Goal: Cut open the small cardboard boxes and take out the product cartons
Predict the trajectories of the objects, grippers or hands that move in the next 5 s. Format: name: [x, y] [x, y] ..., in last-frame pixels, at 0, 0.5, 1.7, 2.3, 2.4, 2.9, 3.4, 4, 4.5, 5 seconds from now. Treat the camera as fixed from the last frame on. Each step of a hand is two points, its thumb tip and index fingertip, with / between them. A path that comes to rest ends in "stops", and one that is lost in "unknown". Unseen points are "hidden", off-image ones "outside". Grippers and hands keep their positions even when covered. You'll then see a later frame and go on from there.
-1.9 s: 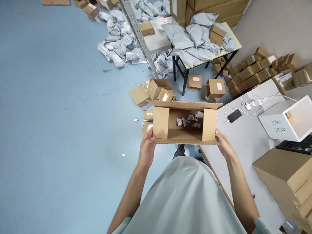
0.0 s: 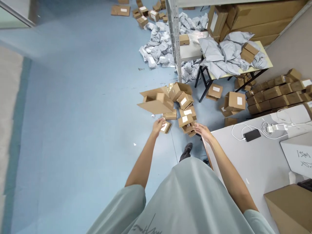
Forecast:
open cardboard box with crumpled paper: [157, 103] [149, 107] stops
small taped cardboard box with white label: hidden hidden outside outside outside outside outside [281, 217] [270, 206] [263, 199]
left hand: [166, 116]/[164, 118] [213, 146]/[208, 144] outside outside outside outside outside [260, 178]/[259, 172] [253, 184]/[248, 173] [248, 174]/[243, 165]
right hand: [195, 124]/[194, 125] [226, 154]/[221, 151] outside outside outside outside outside [270, 219]/[258, 207] [274, 229]/[262, 214] [268, 219]/[260, 209]

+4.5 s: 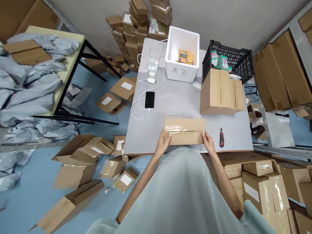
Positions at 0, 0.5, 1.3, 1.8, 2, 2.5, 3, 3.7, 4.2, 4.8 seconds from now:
left hand: [171, 132]/[167, 127] [165, 130]/[161, 128] [172, 129]/[170, 131] stops
right hand: [203, 133]/[201, 130] [201, 131]/[201, 127] [206, 130]/[202, 128] [206, 131]/[202, 128] [206, 131]/[202, 129] [207, 131]/[202, 129] [207, 131]/[202, 129] [207, 131]/[202, 129] [206, 131]/[201, 128] [219, 134]/[222, 135]

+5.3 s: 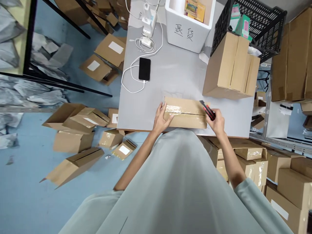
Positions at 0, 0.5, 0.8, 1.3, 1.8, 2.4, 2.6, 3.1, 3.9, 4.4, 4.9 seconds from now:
small taped cardboard box with white label: [185, 113] [185, 113] [185, 113] [185, 112] [186, 112] [184, 114] [185, 113] [183, 111] [182, 108] stops
red and black utility knife: [208, 110] [170, 114] [165, 112] [162, 111] [221, 114] [221, 125] stops
left hand: [173, 115]/[165, 103] [171, 115]/[167, 103] [171, 115]/[167, 103] [171, 115]/[167, 103] [171, 115]/[166, 103] [169, 127]/[158, 112] [171, 127]/[164, 115] [164, 110]/[162, 110] [154, 114]/[162, 113] [161, 108]/[159, 104] [160, 114]/[159, 111]
right hand: [207, 115]/[210, 111] [185, 114]/[179, 113] [184, 113]/[177, 112] [182, 112]/[176, 111] [220, 117]/[224, 116] [207, 125]/[209, 119] [197, 127]/[199, 120] [200, 113]/[200, 118] [205, 118]/[198, 118] [204, 114]/[202, 110] [202, 119]/[200, 115]

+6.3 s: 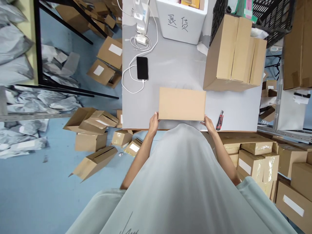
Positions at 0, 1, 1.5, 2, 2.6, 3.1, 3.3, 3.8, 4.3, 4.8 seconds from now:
small taped cardboard box with white label: [182, 104] [180, 105] [188, 108] [192, 107] [193, 108] [184, 113] [179, 116] [167, 113] [177, 107] [187, 110]
left hand: [156, 110]/[162, 112] [159, 107]/[158, 104] [158, 104]/[160, 108] [169, 100]/[171, 101] [190, 95]/[190, 87] [193, 97]/[192, 94] [191, 98]/[185, 97] [154, 99]/[149, 95] [165, 108]/[158, 99] [174, 106]/[170, 105]
right hand: [205, 112]/[199, 115] [202, 109]/[200, 105] [210, 109]/[206, 106] [215, 112]/[216, 108] [196, 123]/[196, 122] [200, 117]/[198, 119] [195, 116]/[195, 117] [189, 115]/[190, 115] [199, 113]/[198, 111] [211, 110]/[209, 113]

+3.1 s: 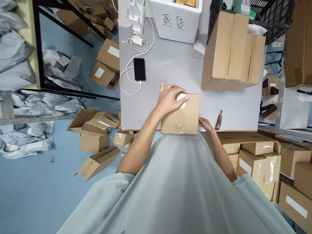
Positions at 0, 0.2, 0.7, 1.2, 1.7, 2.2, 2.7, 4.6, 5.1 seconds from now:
small taped cardboard box with white label: [181, 114] [176, 117] [164, 114] [174, 108] [185, 110] [176, 110] [171, 111] [185, 109] [186, 110]
left hand: [188, 98]/[187, 95] [185, 98]/[180, 98] [148, 101]/[144, 97] [161, 109]/[154, 101] [171, 107]/[168, 106] [158, 107]/[158, 106] [176, 116]/[166, 102] [168, 107]/[169, 107] [166, 94]/[169, 98]
right hand: [198, 118]/[196, 119] [193, 116]/[193, 117] [187, 116]/[188, 115] [195, 113]/[195, 111] [209, 111]/[208, 113] [201, 110]/[198, 113] [193, 113]/[193, 113] [204, 114]/[203, 111] [210, 101]/[203, 103]

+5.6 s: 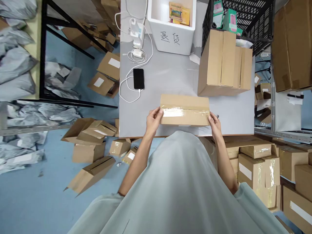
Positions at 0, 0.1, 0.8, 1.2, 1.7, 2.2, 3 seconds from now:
small taped cardboard box with white label: [185, 110] [185, 112] [185, 117] stops
red and black utility knife: [217, 118] [217, 118] [214, 123] [197, 110] [144, 119] [135, 121] [175, 122]
left hand: [161, 110]/[161, 108] [165, 114]/[162, 111] [169, 120]/[166, 111] [168, 123]/[168, 112] [170, 124]/[170, 112] [172, 124]/[171, 113] [169, 123]/[168, 111]
right hand: [209, 116]/[208, 112] [207, 118]/[206, 115] [214, 122]/[217, 121] [206, 116]/[210, 110] [180, 121]/[174, 117] [178, 122]/[172, 118] [191, 121]/[185, 119]

